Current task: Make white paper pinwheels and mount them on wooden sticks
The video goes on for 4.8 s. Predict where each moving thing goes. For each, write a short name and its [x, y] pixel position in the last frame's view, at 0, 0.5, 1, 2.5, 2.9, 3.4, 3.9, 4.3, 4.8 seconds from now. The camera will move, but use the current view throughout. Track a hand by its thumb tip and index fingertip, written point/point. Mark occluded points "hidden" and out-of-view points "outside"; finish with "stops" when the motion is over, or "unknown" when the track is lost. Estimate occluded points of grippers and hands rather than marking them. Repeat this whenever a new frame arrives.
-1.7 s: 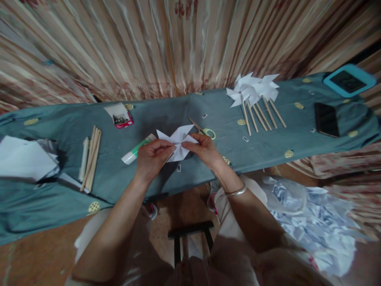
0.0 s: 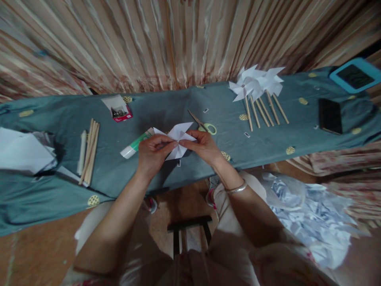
white paper pinwheel: [178, 141] [178, 142] [177, 142] [176, 140] [171, 136] [160, 131] [161, 131] [163, 132] [167, 132]
left hand: [177, 143]/[174, 143] [177, 143]/[174, 145] [176, 144]/[174, 145] [179, 142]/[176, 141] [174, 138]/[171, 137] [163, 131]/[160, 132] [164, 133]/[162, 132] [166, 133]/[165, 133] [168, 135]/[167, 133]
right hand: [178, 143]/[179, 141] [178, 145]/[178, 142] [177, 147]/[177, 143] [179, 141]/[180, 143] [182, 134]/[183, 137] [192, 142]/[188, 143] [185, 152]/[182, 153] [188, 150]/[185, 149] [188, 151]/[183, 153]

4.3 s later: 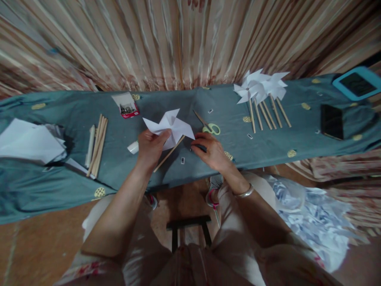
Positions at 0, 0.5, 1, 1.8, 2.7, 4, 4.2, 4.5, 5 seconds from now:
white paper pinwheel: [170, 129] [174, 129] [178, 131] [179, 136] stops
small metal thumbtack: hidden hidden [201, 135] [184, 138] [184, 138] [183, 138] [182, 138] stops
left hand: [173, 131]/[171, 130] [174, 132]/[173, 130] [179, 134]/[178, 132] [185, 140]/[183, 138] [185, 140]/[183, 139] [183, 139]/[181, 138] [183, 138]/[180, 139] [183, 138]/[179, 139] [181, 138]/[178, 137]
right hand: [192, 148]/[189, 147] [192, 149]/[187, 151] [202, 137]/[200, 137] [186, 140]/[186, 140] [186, 140]/[186, 140] [185, 139]/[186, 138] [183, 139]/[187, 130] [180, 137]/[183, 131] [181, 138]/[182, 137]

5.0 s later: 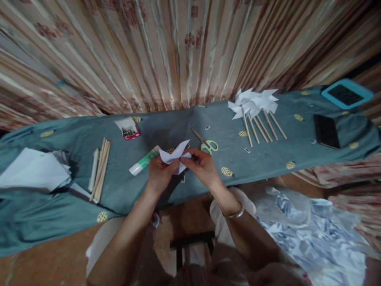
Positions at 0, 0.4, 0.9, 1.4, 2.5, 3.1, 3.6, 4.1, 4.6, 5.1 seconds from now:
white paper pinwheel: [177, 156] [179, 157] [178, 156] [178, 156] [178, 156] [178, 157] [181, 157] [206, 148] [196, 169] [193, 183]
wooden stick: hidden hidden hidden hidden hidden hidden hidden [176, 162] [179, 176] [186, 175]
small metal thumbtack: [180, 159] [181, 159] [180, 157] [180, 158] [180, 158] [179, 158] [183, 158] [206, 149] [198, 170] hidden
left hand: [181, 159]/[178, 157] [182, 159]/[179, 158] [181, 158]/[178, 158] [180, 159]/[178, 158] [181, 158]/[177, 158] [179, 159]/[177, 157] [183, 160]/[180, 156] [181, 160]/[182, 155] [190, 162]/[189, 162] [195, 173]/[194, 174]
right hand: [181, 159]/[182, 157] [181, 159]/[181, 156] [181, 158]/[179, 154] [180, 158]/[179, 154] [179, 156]/[180, 153] [179, 158]/[181, 156] [182, 158]/[185, 156] [207, 151]/[208, 148] [200, 171]/[199, 169] [200, 177]/[195, 177]

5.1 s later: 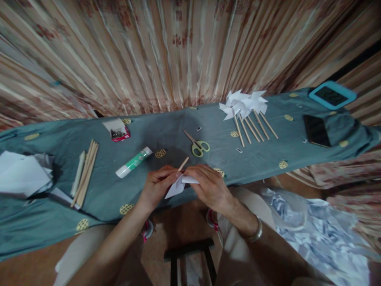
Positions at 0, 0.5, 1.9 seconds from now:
wooden stick: [174, 176] [173, 187] [177, 186]
left hand: [183, 174]/[183, 176] [183, 182]/[185, 189] [184, 185]/[185, 192]
right hand: [188, 178]/[183, 178] [193, 184]/[186, 181] [199, 180]/[190, 179]

